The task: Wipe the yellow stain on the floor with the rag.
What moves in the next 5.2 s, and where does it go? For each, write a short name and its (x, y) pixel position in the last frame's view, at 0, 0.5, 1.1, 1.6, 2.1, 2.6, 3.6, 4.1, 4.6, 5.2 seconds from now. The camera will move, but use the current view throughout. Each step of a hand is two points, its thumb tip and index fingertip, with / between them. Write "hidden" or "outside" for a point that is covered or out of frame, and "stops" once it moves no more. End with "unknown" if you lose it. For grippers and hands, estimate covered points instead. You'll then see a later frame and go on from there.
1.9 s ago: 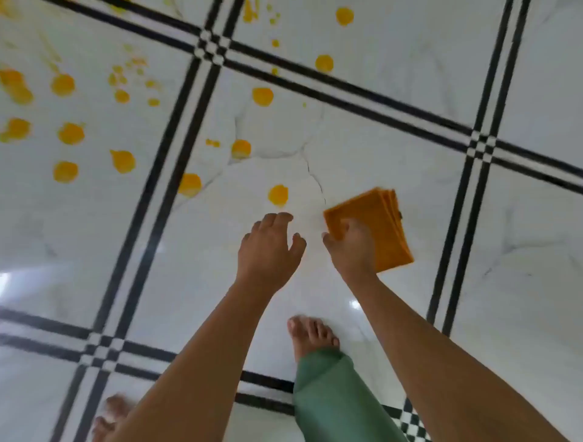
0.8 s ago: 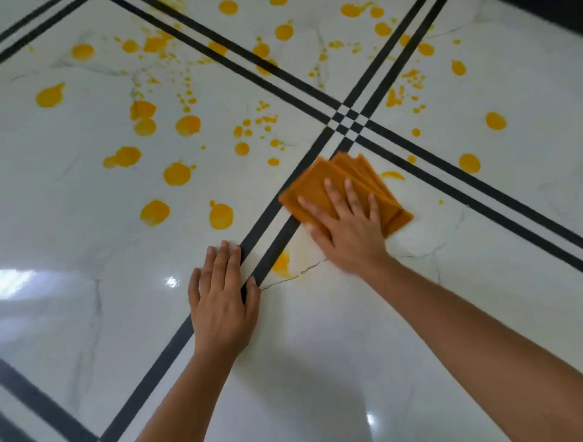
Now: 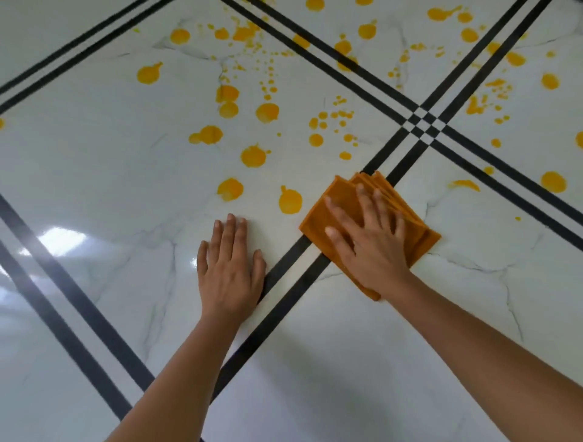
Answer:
orange rag: (366, 231) (317, 169) (222, 154) (210, 133) (242, 155) (240, 148) (129, 136) outside (88, 117) (187, 64)
left hand: (258, 252)/(239, 217) (199, 204)/(180, 173) (144, 169)/(124, 140) (140, 168)/(123, 139) (140, 194)/(135, 161) (194, 132)/(172, 120) (150, 139)/(130, 103) (9, 124)/outside (118, 114)/(98, 82) (213, 63)/(196, 38)
right hand: (329, 229)/(330, 195) (276, 177)/(275, 148) (195, 177)/(188, 155) (174, 145)/(180, 125) (206, 163)/(214, 139) (235, 129)/(242, 108) (180, 106)/(189, 86) (67, 102)/(92, 92) (134, 83)/(160, 69) (253, 67)/(270, 66)

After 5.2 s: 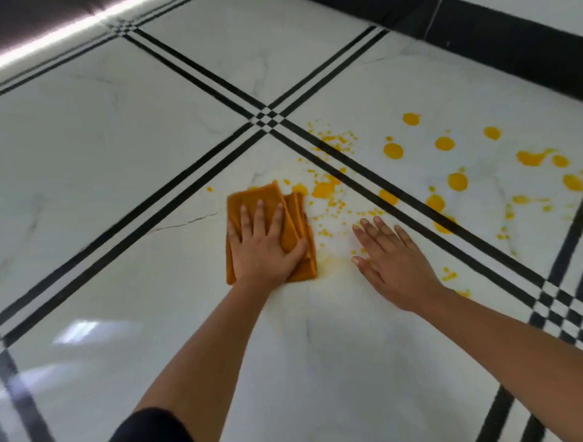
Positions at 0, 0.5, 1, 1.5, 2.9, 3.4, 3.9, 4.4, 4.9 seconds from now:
orange rag: (271, 234) (381, 322) (411, 282) (439, 327) (572, 338) outside outside outside outside
left hand: (303, 239)/(278, 201) (416, 352)/(407, 292) (451, 308)/(433, 249) (456, 339)/(416, 274) (524, 351)/(491, 289) (575, 367)/(544, 307) outside outside outside
right hand: (357, 252)/(360, 229) (444, 280)/(440, 251) (511, 314)/(502, 278) (446, 308)/(466, 301) (535, 337)/(536, 297) outside outside outside outside

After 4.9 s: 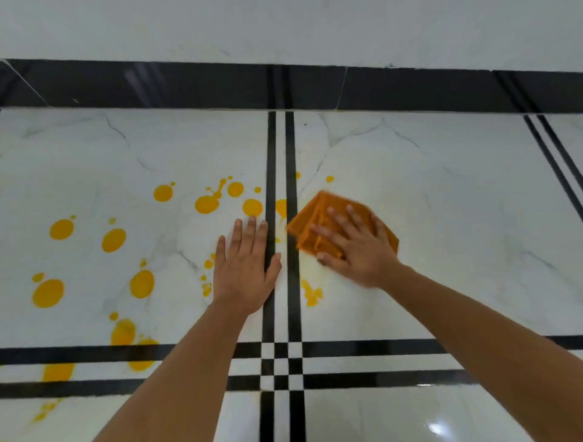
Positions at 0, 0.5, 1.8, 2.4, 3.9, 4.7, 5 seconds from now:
orange rag: (341, 232) (318, 199) (248, 198) (286, 282) (165, 227) (128, 219) (143, 278)
left hand: (277, 253)/(262, 216) (229, 205)/(225, 175) (193, 213)/(168, 192) (329, 298)/(311, 249) (211, 222)/(175, 193) (172, 218)/(145, 190) (188, 277)/(153, 237)
right hand: (320, 251)/(316, 217) (290, 189)/(312, 162) (243, 214)/(229, 175) (333, 216)/(332, 189) (233, 196)/(234, 166) (189, 208)/(188, 181) (167, 235)/(173, 206)

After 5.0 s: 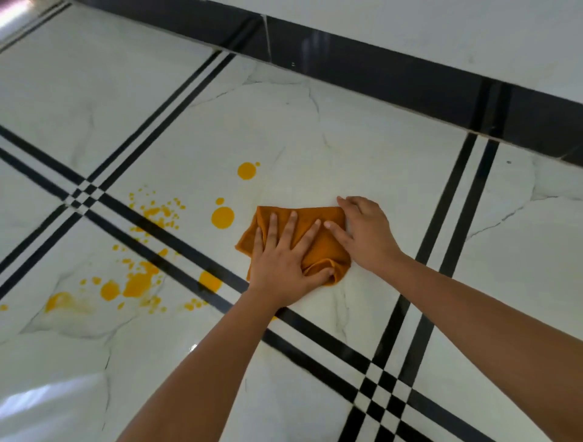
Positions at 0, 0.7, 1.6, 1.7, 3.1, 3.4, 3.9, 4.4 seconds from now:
orange rag: (295, 246) (323, 259) hidden hidden hidden hidden hidden (195, 161)
left hand: (331, 265)/(317, 215) (278, 236)/(246, 214) unknown
right hand: (328, 218)/(339, 193) (322, 228)/(331, 210) unknown

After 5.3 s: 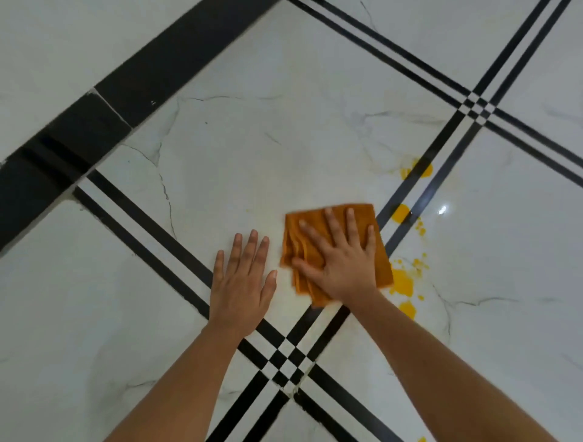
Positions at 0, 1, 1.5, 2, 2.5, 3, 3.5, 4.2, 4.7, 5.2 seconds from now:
orange rag: (335, 253) (450, 343) (474, 336) (432, 340) (430, 258) (437, 257) (399, 177) (361, 144) (277, 105) (298, 153)
left hand: (272, 267)/(261, 241) (358, 287)/(355, 253) (371, 312)/(369, 276) (373, 291)/(365, 251) (392, 262)/(368, 220) (482, 238)/(432, 213) (441, 188)/(431, 151) (389, 163)/(400, 126) (312, 112)/(302, 82) (337, 157)/(324, 123)
right hand: (295, 259)/(304, 221) (412, 336)/(418, 298) (435, 317)/(466, 290) (390, 328)/(410, 289) (431, 247)/(443, 217) (511, 219)/(504, 207) (485, 204)/(493, 187) (434, 154)/(445, 137) (371, 132)/(378, 114) (408, 170)/(416, 153)

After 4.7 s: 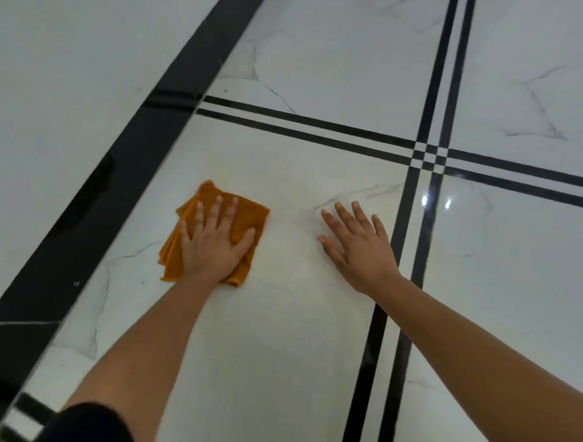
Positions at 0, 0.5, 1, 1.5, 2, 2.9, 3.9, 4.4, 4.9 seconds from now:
orange rag: (213, 234) (252, 283) (357, 310) (411, 240) (485, 285) (332, 321) (212, 259) (209, 176) (217, 290)
left hand: (253, 228)/(233, 197) (296, 273)/(270, 236) (410, 331)/(399, 278) (463, 248)/(448, 207) (553, 310)/(539, 257) (382, 331)/(365, 280) (257, 248)/(234, 216) (245, 166)/(223, 142) (255, 278)/(251, 264)
right hand: (323, 235)/(325, 206) (380, 273)/(382, 237) (457, 286)/(467, 248) (573, 324)/(580, 286) outside (485, 364)/(471, 306) (298, 239)/(306, 207) (286, 199)/(295, 170) (297, 254)/(309, 230)

